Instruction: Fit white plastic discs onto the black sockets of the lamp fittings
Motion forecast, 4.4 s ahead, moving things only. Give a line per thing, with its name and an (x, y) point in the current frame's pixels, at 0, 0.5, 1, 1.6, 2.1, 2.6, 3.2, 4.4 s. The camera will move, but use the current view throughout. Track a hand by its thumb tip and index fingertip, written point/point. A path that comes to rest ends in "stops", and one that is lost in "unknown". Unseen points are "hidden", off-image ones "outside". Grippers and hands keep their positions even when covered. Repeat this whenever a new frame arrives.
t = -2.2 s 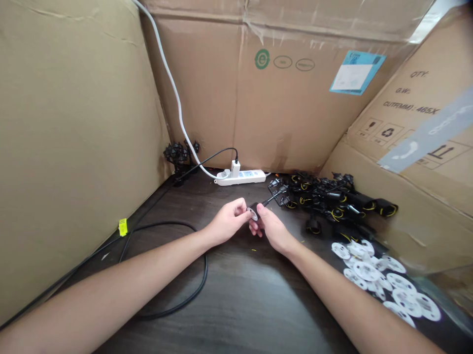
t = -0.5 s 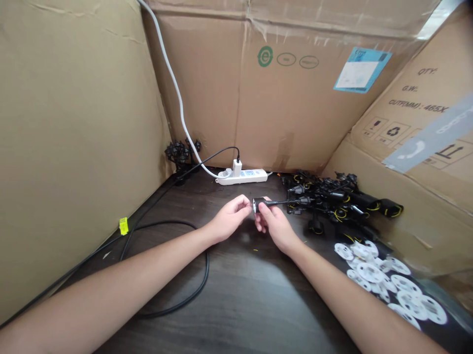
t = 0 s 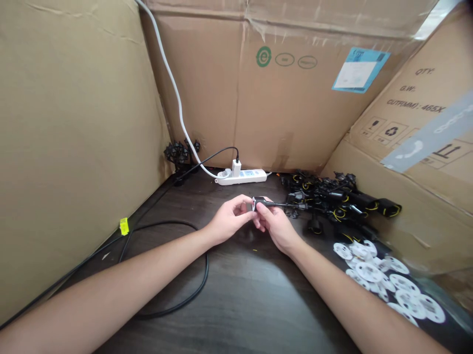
black lamp socket with stem: (258, 204) (258, 203) (261, 202) (260, 213) (258, 217) (260, 215) stops
white plastic disc: (253, 205) (252, 204) (254, 204) hidden hidden hidden (257, 216) (257, 217)
left hand: (261, 213)/(255, 208) (261, 213)/(250, 210) (256, 212)/(260, 205) (261, 217)/(256, 220) (259, 214)/(256, 218) (260, 216)/(258, 216) (262, 218)/(258, 218) (262, 214)/(255, 222)
right hand: (257, 203)/(256, 210) (251, 207)/(251, 201) (254, 208)/(257, 195) (252, 216)/(257, 212) (258, 206)/(258, 212) (261, 204)/(259, 215) stops

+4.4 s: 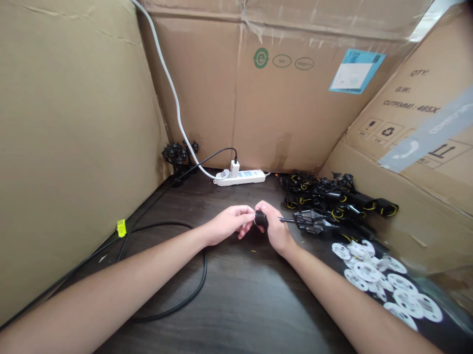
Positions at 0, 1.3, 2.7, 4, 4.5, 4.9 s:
black lamp socket with stem: (261, 218) (261, 217) (279, 213) (276, 215) (273, 217) (271, 218)
white plastic disc: (255, 218) (255, 217) (275, 216) (271, 217) (269, 219) (265, 221)
left hand: (260, 215)/(254, 223) (261, 219)/(253, 221) (257, 234)/(274, 219) (250, 228)/(268, 218) (253, 223)/(267, 219) (259, 223)/(264, 221)
right hand: (261, 203)/(259, 217) (262, 204)/(259, 216) (274, 198)/(270, 213) (272, 199)/(269, 212) (269, 201)/(267, 213) (267, 201)/(264, 215)

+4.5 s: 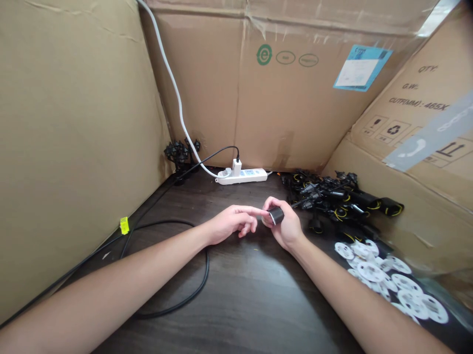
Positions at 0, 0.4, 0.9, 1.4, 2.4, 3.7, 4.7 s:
black lamp socket with stem: (276, 215) (273, 217) (265, 216) stops
white plastic disc: (271, 217) (268, 219) (258, 216) hidden hidden hidden hidden
left hand: (255, 221)/(269, 217) (261, 221)/(266, 220) (262, 214)/(256, 217) (260, 213)/(257, 214) (259, 215)/(257, 214) (262, 213)/(258, 215) (262, 216)/(263, 217)
right hand: (271, 200)/(269, 212) (269, 200)/(266, 214) (266, 200)/(262, 210) (265, 200)/(262, 213) (262, 202)/(260, 215) (264, 200)/(260, 217) (265, 199)/(258, 220)

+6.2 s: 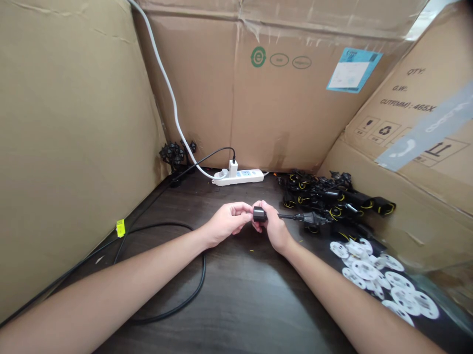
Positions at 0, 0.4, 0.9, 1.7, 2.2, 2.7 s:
black lamp socket with stem: (259, 214) (258, 216) (265, 218) (261, 221) (250, 211) (249, 204)
white plastic disc: hidden hidden (260, 222) (255, 226) (250, 215) (249, 210)
left hand: (257, 216)/(255, 216) (259, 217)/(253, 219) (257, 222)/(256, 223) (253, 225)/(260, 210) (247, 214)/(249, 210) (248, 213)/(253, 200)
right hand: (259, 200)/(254, 216) (258, 200)/(254, 219) (260, 197)/(258, 224) (257, 199)/(254, 226) (254, 205)/(252, 228) (251, 209)/(252, 222)

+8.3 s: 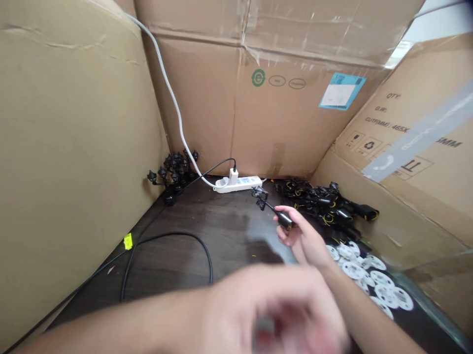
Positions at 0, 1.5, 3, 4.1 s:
black lamp socket with stem: (285, 220) (241, 222) (243, 216) (248, 221)
white plastic disc: hidden hidden (258, 218) (253, 227)
right hand: (289, 210)/(278, 209) (277, 231)/(271, 224) (260, 224)/(258, 222) (256, 226)/(258, 229)

